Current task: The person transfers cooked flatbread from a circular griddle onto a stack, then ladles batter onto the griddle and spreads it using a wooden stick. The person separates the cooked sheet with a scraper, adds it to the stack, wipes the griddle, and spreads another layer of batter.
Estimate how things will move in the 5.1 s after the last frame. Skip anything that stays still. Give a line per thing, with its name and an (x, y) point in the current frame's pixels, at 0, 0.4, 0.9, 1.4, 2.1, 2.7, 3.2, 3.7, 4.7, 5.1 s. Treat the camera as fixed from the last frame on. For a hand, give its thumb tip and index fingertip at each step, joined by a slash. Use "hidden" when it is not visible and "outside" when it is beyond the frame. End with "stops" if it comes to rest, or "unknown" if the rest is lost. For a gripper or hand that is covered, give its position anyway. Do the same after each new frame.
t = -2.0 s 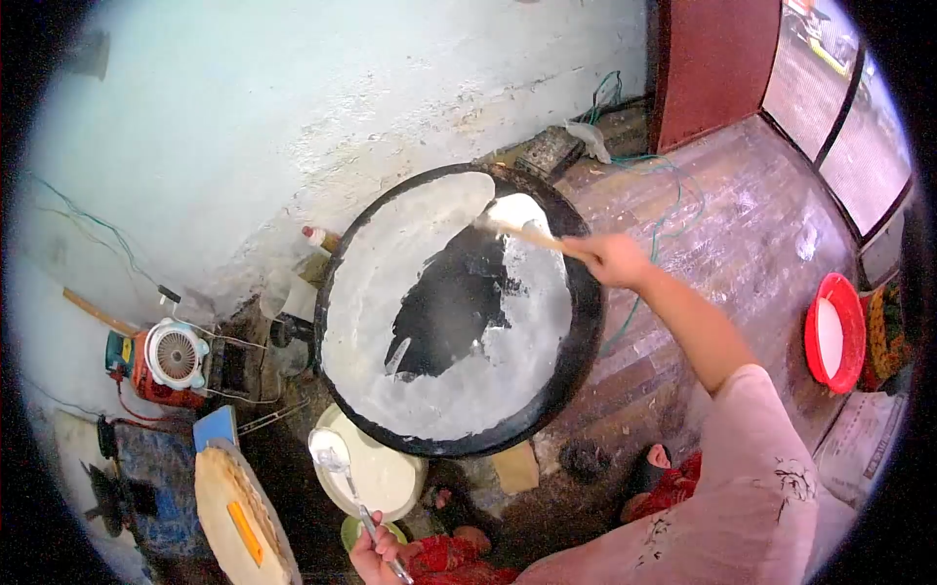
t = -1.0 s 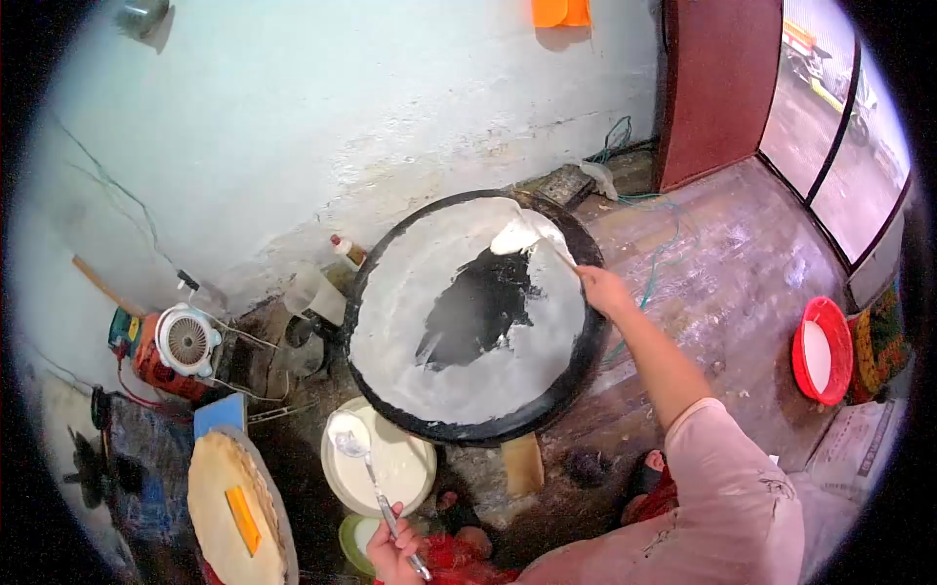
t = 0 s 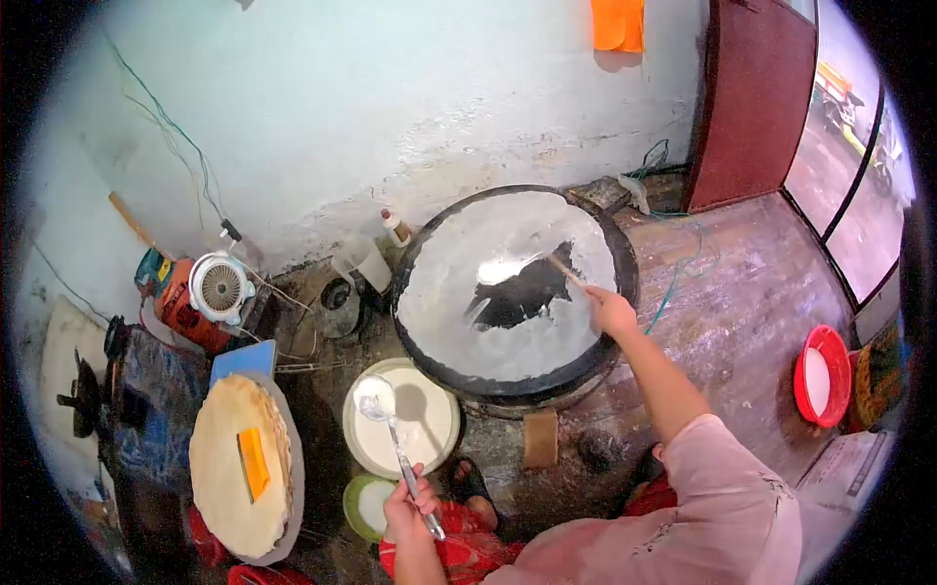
wooden batter spreading stick: (577, 279) (546, 290) (547, 347) (530, 351) (579, 324) (624, 288) (598, 329) (582, 348) (525, 381) (508, 391)
metal ladle: (397, 446) (391, 461) (392, 476) (403, 475) (430, 466) (456, 462) (459, 470) (431, 498) (460, 458) (469, 435)
left hand: (398, 478)/(417, 466) (400, 481)/(418, 469) (399, 484)/(417, 474) (398, 485)/(417, 474) (404, 482)/(421, 472) (407, 480)/(427, 470) (409, 478)/(428, 467) (408, 484)/(428, 476) (463, 435)/(474, 441) (474, 413)/(485, 415)
right hand: (586, 301)/(582, 295) (570, 320)/(565, 313) (567, 363)/(551, 344) (571, 372)/(558, 353) (605, 359)/(598, 340) (640, 306)/(637, 298) (628, 344)/(620, 334) (605, 371)/(598, 362) (546, 407)/(542, 395) (527, 418)/(524, 401)

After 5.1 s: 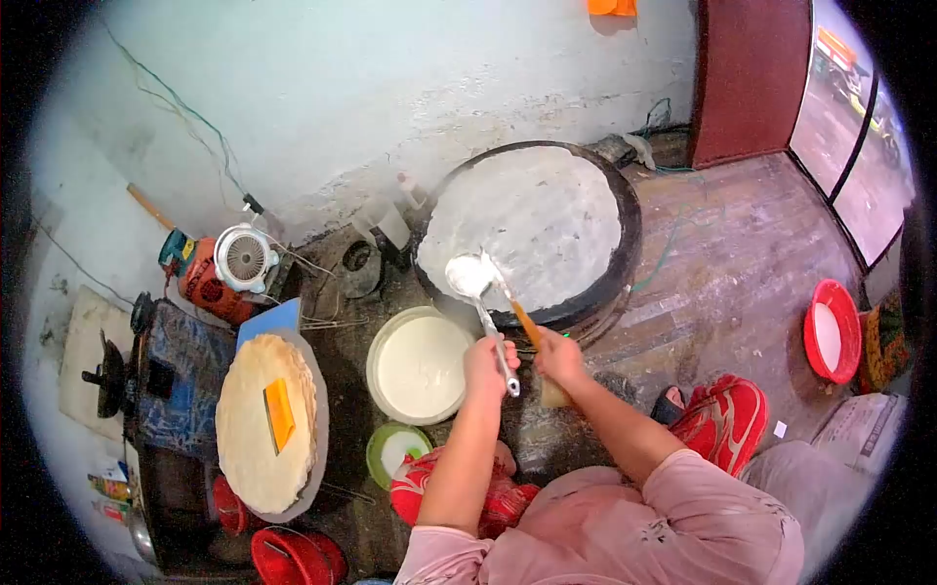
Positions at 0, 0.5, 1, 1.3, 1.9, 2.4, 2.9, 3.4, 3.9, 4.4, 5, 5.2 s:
wooden batter spreading stick: (523, 317) (490, 384) (527, 388) (600, 322) (619, 281) (624, 282) (596, 297) (590, 297) (617, 308) (579, 293) (579, 245) (573, 237)
metal ladle: (485, 319) (381, 323) (418, 417) (417, 405) stops
left hand: (492, 334)/(502, 336) (376, 361)/(396, 338) (393, 417)/(405, 414) (364, 394)/(372, 390) (449, 341)/(459, 335) (450, 343)/(462, 337) (449, 349)/(461, 344) (447, 352)/(459, 345) (446, 352)/(458, 346) (452, 353)/(463, 346) (467, 352)/(477, 344) (472, 351)/(483, 342)
right hand: (542, 342)/(538, 327) (531, 372)/(529, 363) (563, 403)/(553, 382) (609, 360)/(610, 327) (626, 300)/(624, 282) (631, 301)/(627, 287) (618, 326)/(613, 312) (609, 331)/(606, 315) (629, 332)/(623, 320) (597, 323)/(595, 300) (596, 270)/(594, 256) (587, 253)/(584, 243)

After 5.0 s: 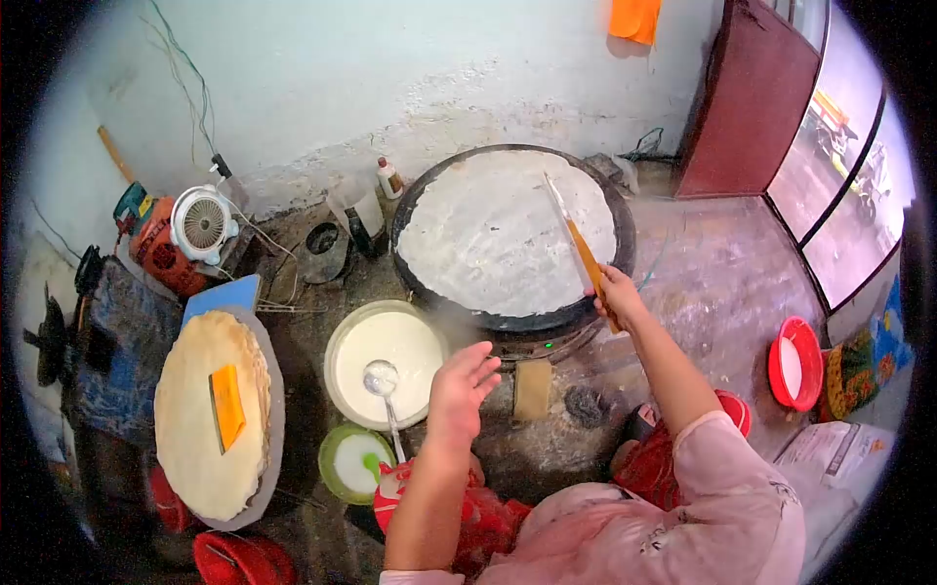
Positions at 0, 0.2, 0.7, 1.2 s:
wooden batter spreading stick: (583, 253) (574, 244) (555, 225) (576, 252)
right hand: (599, 279)/(595, 266) (588, 262)/(583, 252) (563, 252)/(566, 255) (598, 268)/(590, 260)

